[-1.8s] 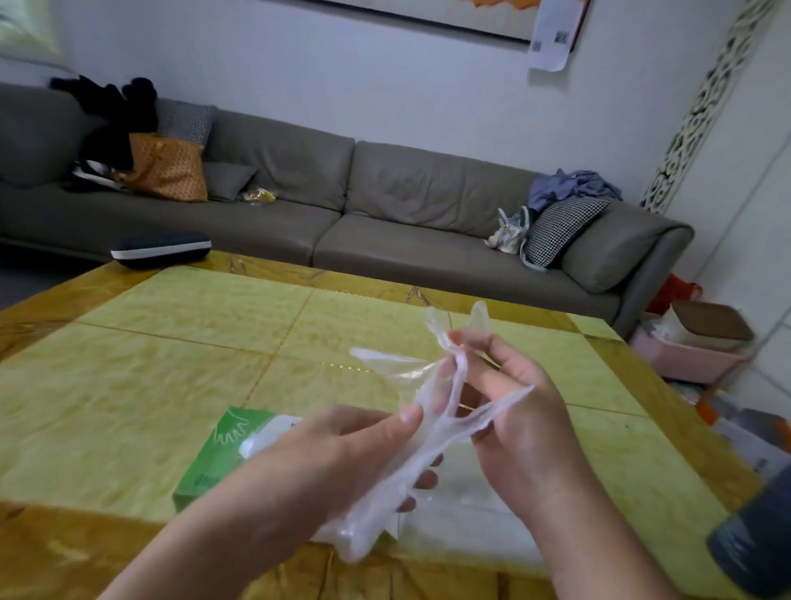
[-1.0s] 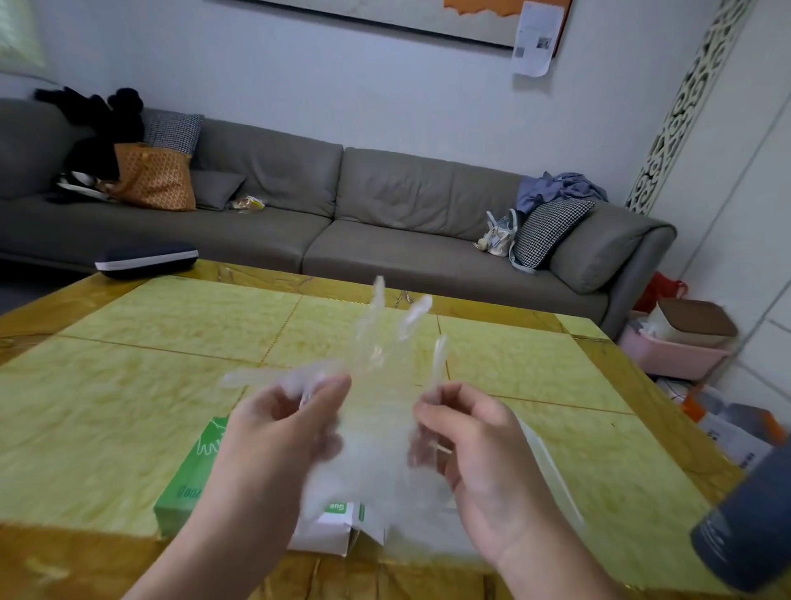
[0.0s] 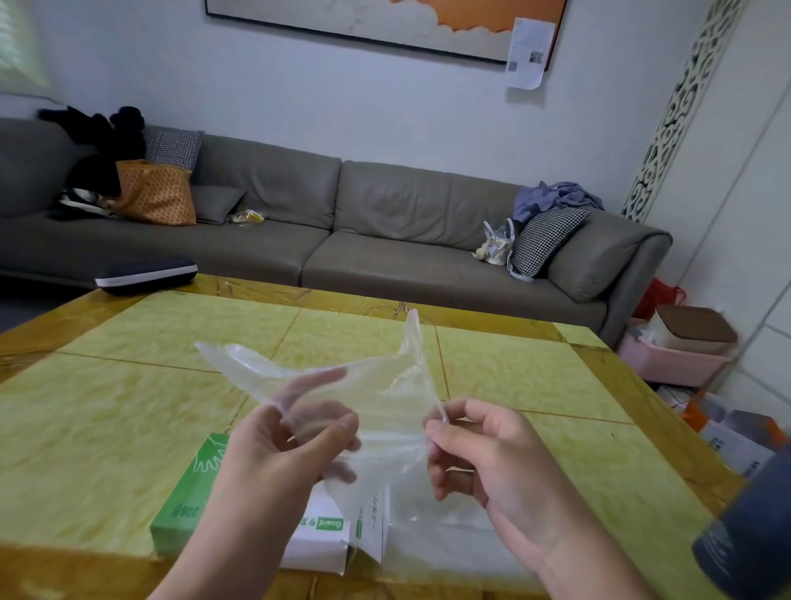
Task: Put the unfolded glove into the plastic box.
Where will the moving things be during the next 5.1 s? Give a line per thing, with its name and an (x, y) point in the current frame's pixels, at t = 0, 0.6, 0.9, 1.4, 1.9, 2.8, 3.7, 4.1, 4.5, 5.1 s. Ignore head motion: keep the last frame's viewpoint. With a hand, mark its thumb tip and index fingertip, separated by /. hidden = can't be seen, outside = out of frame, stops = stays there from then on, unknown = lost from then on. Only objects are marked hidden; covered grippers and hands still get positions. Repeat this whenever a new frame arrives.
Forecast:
clear disposable plastic glove: (374, 414) (390, 420) (385, 458) (385, 482) (402, 457) (519, 500) (492, 537) (484, 537) (410, 532) (410, 532)
left hand: (360, 429)/(356, 383) (264, 356)/(333, 387) (312, 407)/(331, 421) (308, 401)/(313, 407) (294, 378)/(301, 374) (463, 524)/(466, 501) (472, 532)/(462, 517) unknown
right hand: (427, 429)/(427, 433) (451, 432)/(445, 423) (451, 467)/(443, 454) (468, 468)/(456, 460) (473, 440)/(467, 443) (538, 468)/(536, 471) (490, 521)/(479, 528) (485, 507)/(474, 502) (479, 475)/(450, 475) (326, 428)/(312, 450)

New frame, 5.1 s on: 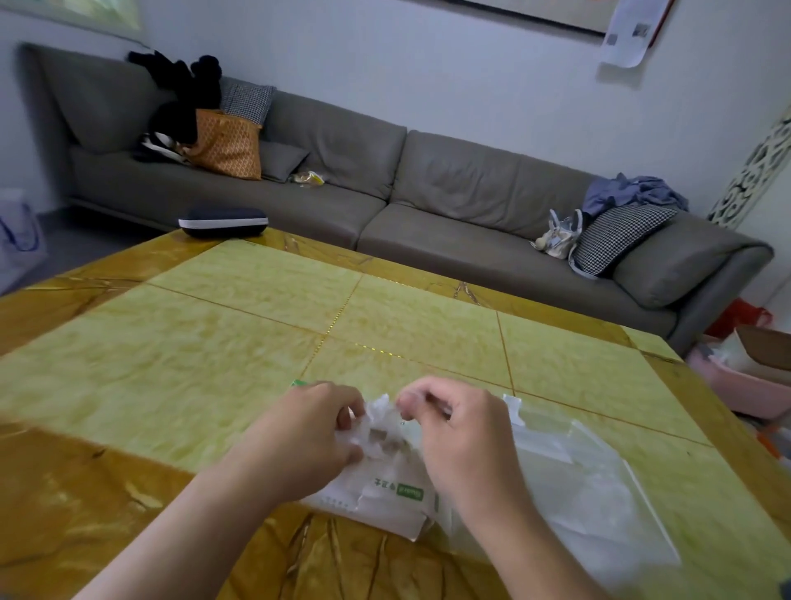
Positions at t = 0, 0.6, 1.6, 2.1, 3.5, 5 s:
clear disposable plastic glove: (383, 423) (471, 398) (438, 367) (503, 399) (509, 441) (600, 515)
clear disposable plastic glove: hidden hidden (400, 433) (365, 427) (311, 440) (311, 440)
left hand: (361, 446)/(358, 431) (358, 439)/(356, 419) (436, 384)/(419, 393) (338, 383)/(344, 402) (470, 396)/(455, 404) (596, 515)/(567, 482)
right hand: (415, 395)/(403, 414) (546, 335)/(525, 348) (427, 374)/(439, 399) (515, 401)/(499, 397) (541, 415)/(533, 412) (632, 472)/(623, 472)

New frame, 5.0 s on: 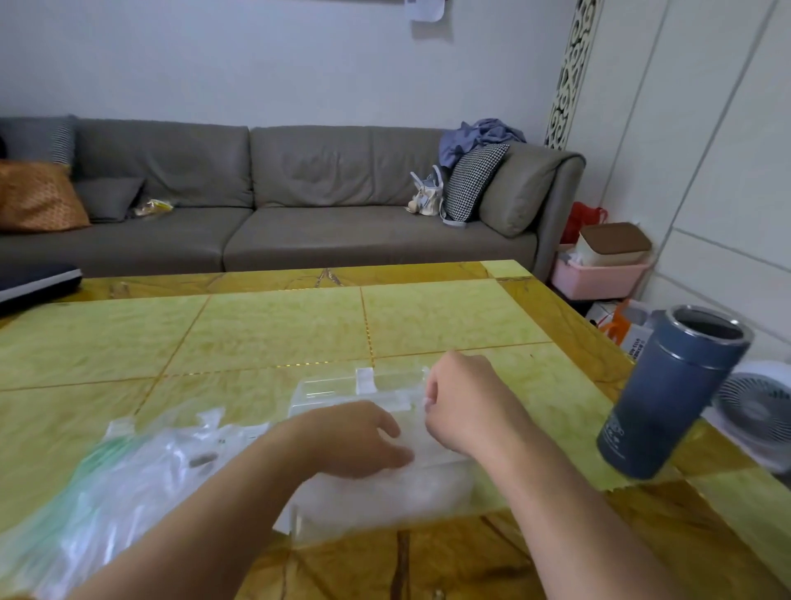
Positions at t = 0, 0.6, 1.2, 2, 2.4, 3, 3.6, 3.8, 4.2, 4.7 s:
clear disposable plastic glove: (418, 452) (410, 477) (393, 481) (312, 487) (312, 487) (312, 487) hidden hidden hidden hidden
clear disposable plastic glove: (130, 495) (130, 495) (130, 495) (130, 495) (182, 499) (156, 380) (246, 365) (264, 397) (309, 385) (387, 423)
left hand: (414, 453)/(402, 430) (403, 473)/(385, 478) (375, 484)/(384, 449) (348, 443)/(385, 430) (188, 445)/(154, 435) (88, 376)/(98, 379) (142, 397)/(215, 372) (198, 394)/(221, 390) (217, 397)/(223, 393) (373, 427)/(380, 411)
right hand: (441, 400)/(435, 404) (408, 426)/(396, 434) (403, 446)/(408, 463) (396, 428)/(396, 440) (358, 411)/(347, 428) (336, 396)/(312, 414) (310, 377)/(326, 348) (313, 380)/(327, 336) (385, 353)/(394, 322) (417, 401)/(414, 372)

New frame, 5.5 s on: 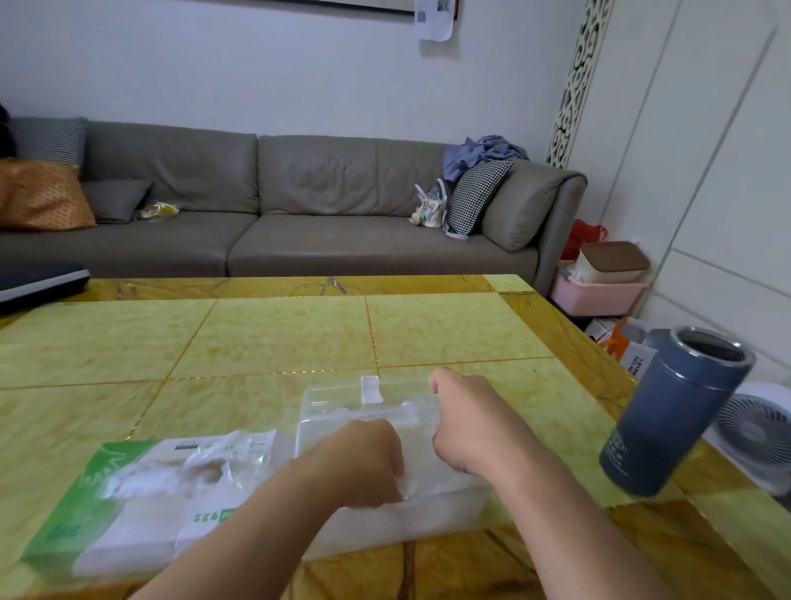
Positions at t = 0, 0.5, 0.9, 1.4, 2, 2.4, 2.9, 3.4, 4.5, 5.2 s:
clear disposable plastic glove: (420, 455) (399, 500) (387, 500) (392, 493) (253, 507) (253, 507) (253, 507) (253, 507) hidden hidden
clear disposable plastic glove: hidden hidden hidden hidden (111, 480) (172, 452) (78, 452) (138, 435) (179, 403) (277, 397)
left hand: (390, 489)/(399, 476) (396, 491)/(396, 484) (377, 491)/(395, 481) (367, 498)/(362, 491) (273, 410)/(291, 396) (204, 434)/(203, 446) (149, 377)/(160, 382) (162, 416)/(179, 421) (201, 408)/(201, 425) (225, 417)/(240, 388)
right hand: (461, 433)/(439, 396) (410, 465)/(405, 471) (407, 492)/(404, 479) (428, 470)/(418, 457) (395, 427)/(380, 442) (223, 483)/(204, 488) (219, 503)/(194, 503) (227, 495)/(202, 500) (252, 390)/(255, 404) (362, 386)/(356, 383)

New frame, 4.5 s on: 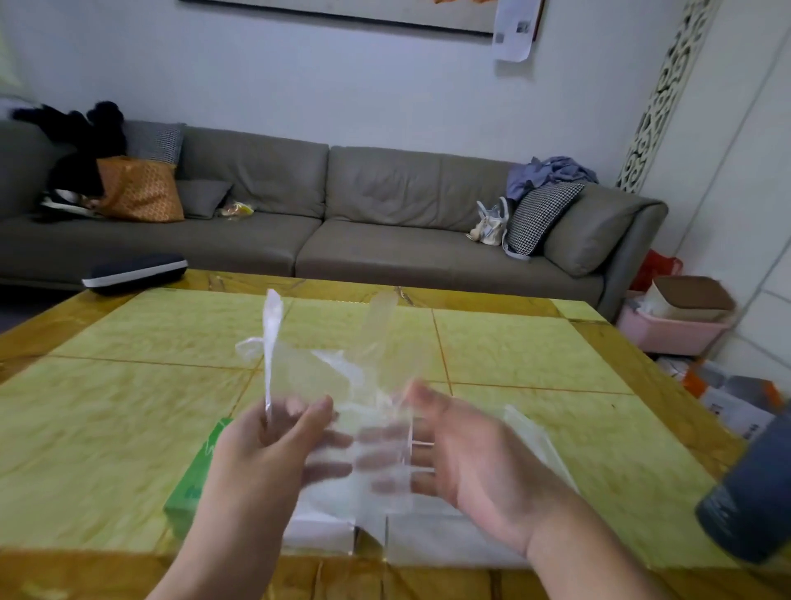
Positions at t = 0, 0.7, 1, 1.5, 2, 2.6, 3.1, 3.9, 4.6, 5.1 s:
clear disposable plastic glove: (352, 402) (437, 408) (476, 447) (534, 486) (543, 493) (507, 512) (505, 511) (437, 513) stops
clear disposable plastic glove: hidden hidden hidden (276, 462) (276, 462) (276, 462) (276, 462) (286, 459) (294, 457) (298, 459)
left hand: (330, 405)/(322, 420) (353, 417)/(366, 391) (406, 425)/(432, 401) (481, 497)/(479, 485) (446, 510)/(466, 497) (444, 503)/(466, 487) (452, 509)/(465, 482) (327, 429)/(341, 421) (273, 417)/(285, 422) (274, 435)/(286, 431)
right hand: (391, 396)/(372, 407) (467, 403)/(461, 399) (526, 441)/(518, 446) (542, 452)/(537, 461) (543, 432)/(546, 425) (504, 501)/(509, 507) (508, 506)/(500, 509) (484, 427)/(473, 438) (326, 518)/(286, 492) (324, 524)/(292, 490)

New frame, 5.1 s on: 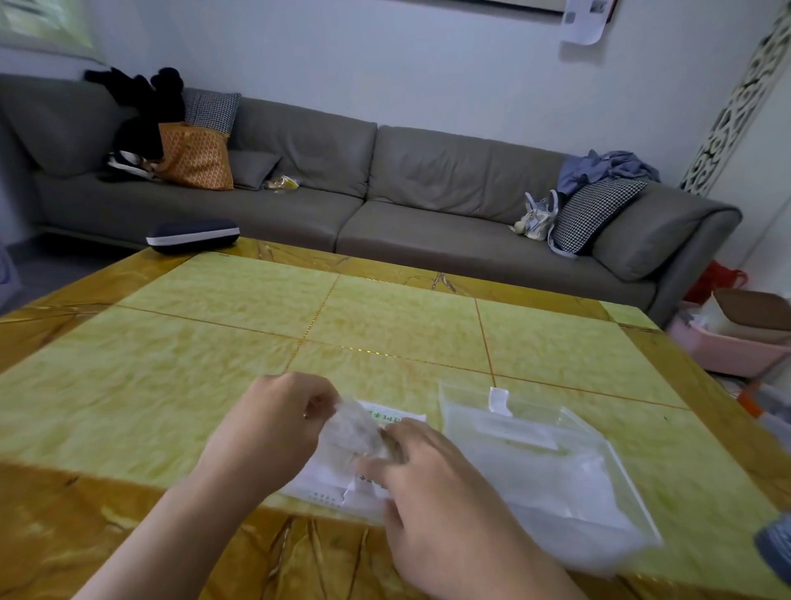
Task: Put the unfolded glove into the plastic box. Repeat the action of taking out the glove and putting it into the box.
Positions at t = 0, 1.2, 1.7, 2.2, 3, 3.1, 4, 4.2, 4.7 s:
clear disposable plastic glove: (352, 429) (422, 406) (434, 430) (447, 441) (502, 403) (523, 428) (555, 483) (559, 496) (514, 492)
left hand: (332, 403)/(343, 401) (345, 371)/(380, 382) (345, 370)/(375, 381) (378, 392)/(407, 416) (398, 389)/(418, 359) (391, 383)/(416, 346) (509, 506)/(519, 475) (509, 502)/(500, 482) (512, 466)/(516, 464)
right hand: (379, 495)/(349, 458) (472, 379)/(451, 404) (486, 379)/(467, 410) (531, 352)/(485, 392) (574, 383)/(570, 385) (588, 402)/(584, 408) (620, 451)/(626, 443) (605, 420)/(599, 411) (537, 479)/(529, 480)

